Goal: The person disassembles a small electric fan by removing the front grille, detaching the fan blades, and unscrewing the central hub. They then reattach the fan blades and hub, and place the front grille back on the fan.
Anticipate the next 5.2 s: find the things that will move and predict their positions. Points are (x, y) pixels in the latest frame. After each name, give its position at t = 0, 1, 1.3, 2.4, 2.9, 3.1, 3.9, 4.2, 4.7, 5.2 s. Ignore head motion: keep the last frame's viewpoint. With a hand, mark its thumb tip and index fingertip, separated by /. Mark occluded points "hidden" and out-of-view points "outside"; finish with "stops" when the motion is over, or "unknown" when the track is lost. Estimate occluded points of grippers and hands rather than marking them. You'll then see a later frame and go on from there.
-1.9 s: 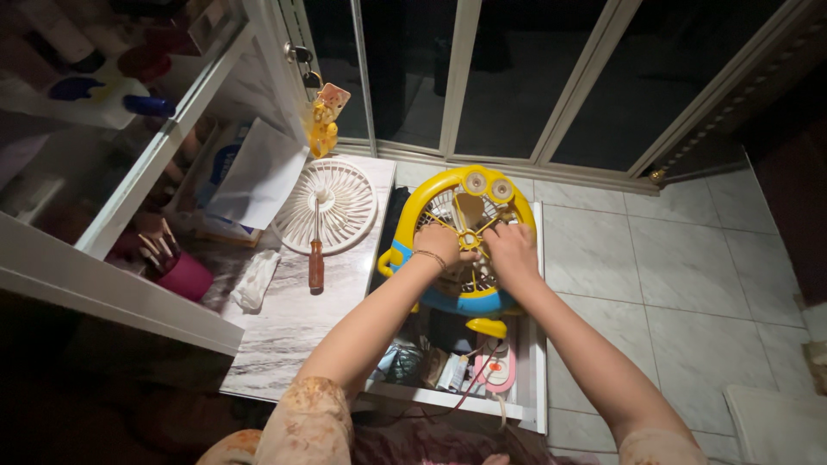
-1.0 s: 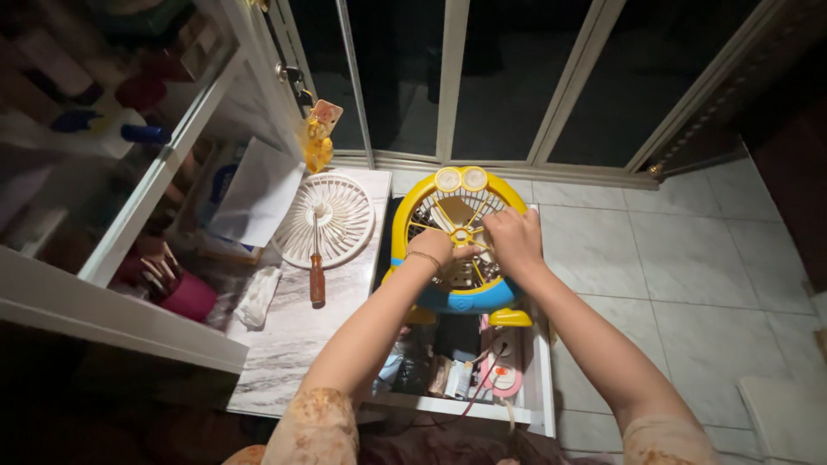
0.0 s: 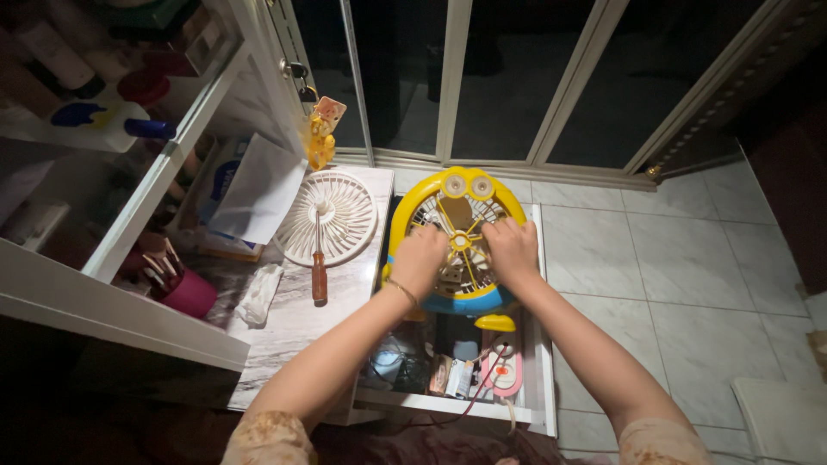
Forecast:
crumpled white wipe: hidden (437, 245) (438, 247) (428, 251) (430, 256) (428, 254) (427, 251) (426, 254) (450, 244) (489, 228)
left hand: (437, 253)/(437, 248) (460, 285)/(440, 249) (467, 278)/(449, 258) (466, 303)/(443, 249) (487, 297)/(465, 236) (482, 292)/(453, 233) (454, 270)/(456, 245) (449, 279)/(447, 241) (457, 276)/(449, 237) (453, 262)/(449, 223)
right hand: (489, 246)/(486, 237) (487, 246)/(485, 240) (487, 243)/(486, 240) (484, 241)/(483, 240) (483, 242)/(483, 240) (484, 243)/(482, 240) (483, 241)/(481, 239) (482, 246)/(482, 238) (457, 276)/(454, 260) (520, 225)/(518, 215)

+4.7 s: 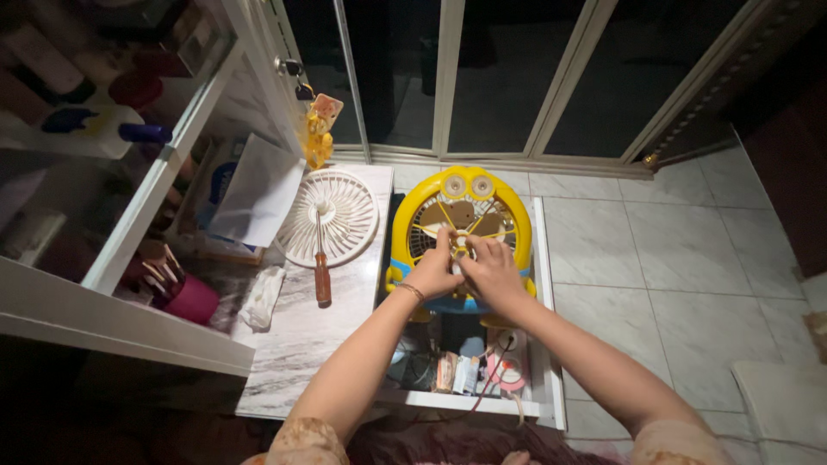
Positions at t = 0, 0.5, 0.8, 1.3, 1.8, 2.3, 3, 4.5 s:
crumpled white wipe: (455, 242) (495, 225) (483, 232) (490, 226) (484, 224) (478, 223) (475, 217) (481, 232)
left hand: (463, 274)/(453, 234) (458, 261)/(453, 221) (455, 246)/(457, 239) (464, 258)/(461, 242) (462, 256)/(461, 238) (462, 255)/(463, 238) (462, 251)/(463, 238) (468, 256)/(463, 238)
right hand: (463, 275)/(460, 258) (526, 222)/(524, 211) (481, 251)/(487, 244) (470, 251)/(492, 238) (468, 251)/(487, 250) (469, 256)/(480, 239) (469, 248)/(484, 231) (469, 253)/(497, 237)

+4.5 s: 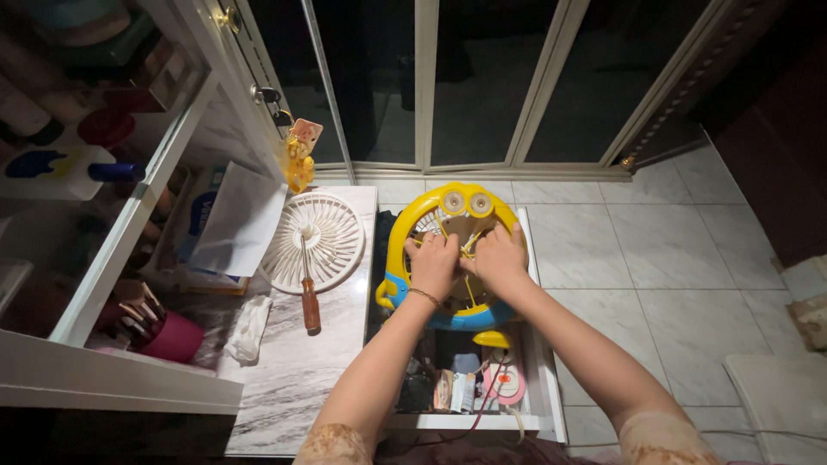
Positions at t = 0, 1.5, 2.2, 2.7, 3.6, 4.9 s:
crumpled white wipe: (470, 242) (444, 233) (454, 230) hidden hidden (460, 222)
left hand: (460, 266)/(454, 249) (456, 266)/(455, 242) (455, 267)/(456, 232) (455, 266)/(455, 233) (452, 256)/(459, 226) (455, 263)/(454, 234)
right hand: (460, 263)/(486, 245) (473, 259)/(461, 234) (473, 251)/(465, 236) (478, 250)/(475, 236) (476, 255)/(468, 241) (467, 232)/(473, 231)

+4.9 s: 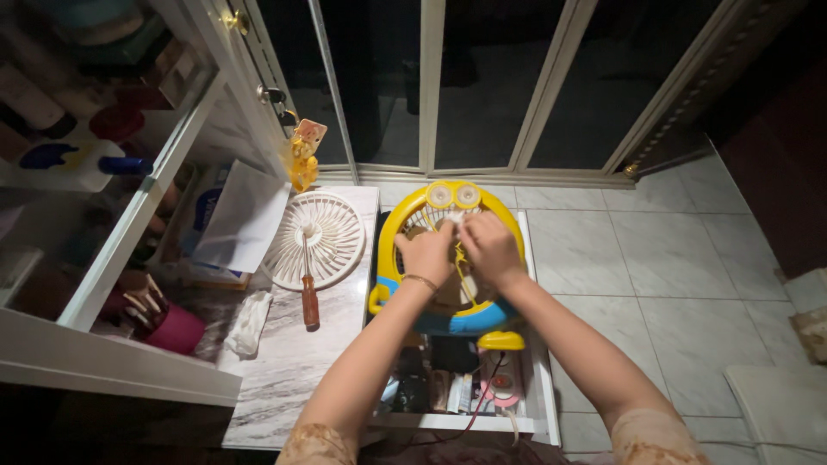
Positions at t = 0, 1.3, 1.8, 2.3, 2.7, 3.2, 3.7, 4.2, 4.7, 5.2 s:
yellow and blue cartoon fan: (450, 257) (447, 277) stops
crumpled white wipe: (454, 221) (465, 257) (467, 255) (469, 249) (469, 250) (467, 250) stops
left hand: (449, 263)/(448, 233) (452, 265)/(454, 266) (445, 258)/(439, 240) (454, 275)/(457, 257) (457, 260)/(457, 258) (450, 263)/(451, 261) (451, 273)/(448, 254) (450, 273)/(442, 253) (450, 272)/(447, 241) (449, 271)/(447, 254)
right hand: (460, 230)/(466, 230) (477, 257)/(483, 261) (476, 256)/(479, 260) (480, 252)/(485, 242) (482, 250)/(483, 239) (479, 253)/(486, 236) (473, 251)/(475, 248) (455, 273)/(458, 276) (456, 275)/(462, 274) (459, 266)/(467, 264)

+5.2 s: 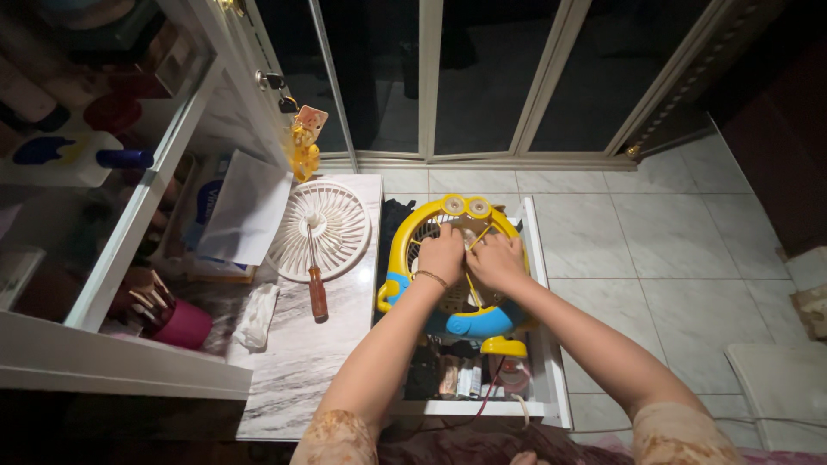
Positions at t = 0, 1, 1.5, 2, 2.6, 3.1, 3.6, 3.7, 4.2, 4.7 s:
crumpled white wipe: (470, 239) (470, 245) (468, 246) (501, 209) (468, 239) (472, 241) (474, 229) (475, 228) (500, 236) (497, 235)
left hand: (459, 259)/(455, 242) (456, 254)/(452, 239) (455, 252)/(451, 238) (454, 260)/(452, 240) (454, 260)/(453, 241) (455, 262)/(454, 241) (453, 260)/(452, 253) (456, 261)/(455, 256) stops
right hand: (469, 254)/(476, 252) (465, 254)/(474, 249) (462, 252)/(477, 249) (510, 218)/(514, 206) (465, 265)/(460, 254) (474, 259)/(468, 249) (485, 231)/(485, 227) (487, 231)/(487, 225) (500, 252)/(509, 248) (503, 239)/(507, 236)

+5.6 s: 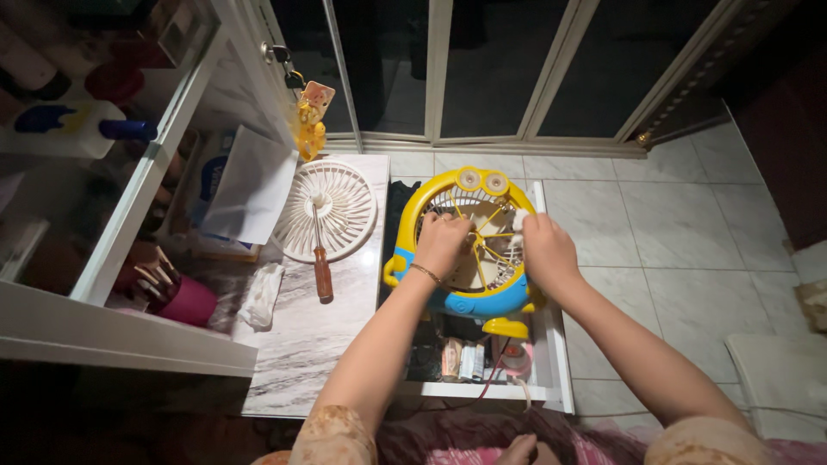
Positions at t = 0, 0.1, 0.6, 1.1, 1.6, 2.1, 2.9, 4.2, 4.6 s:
yellow and blue cartoon fan: (467, 242) (468, 241) (465, 222) (461, 229) (465, 226) stops
crumpled white wipe: (519, 222) (518, 237) (511, 214) (508, 225) (510, 238) (494, 264) (383, 265) (297, 277) (297, 277)
small white hub cap: (322, 201) (322, 201) (322, 201) (322, 201) (322, 201) (322, 201) (322, 201) (336, 172) (461, 190)
left hand: (467, 242)/(471, 229) (466, 239)/(470, 229) (469, 233)/(466, 210) (466, 230)/(466, 218) (463, 228)/(468, 221) (466, 232)/(469, 224) (460, 234)/(461, 216) (467, 219)/(457, 199) (460, 222)/(458, 205)
right hand: (531, 238)/(530, 232) (530, 248)/(531, 244) (520, 229)/(520, 223) (509, 246)/(503, 230) (511, 258)/(510, 254) (509, 275)/(503, 262) (393, 262)/(399, 251) (337, 183)/(331, 166) (464, 196)/(462, 180)

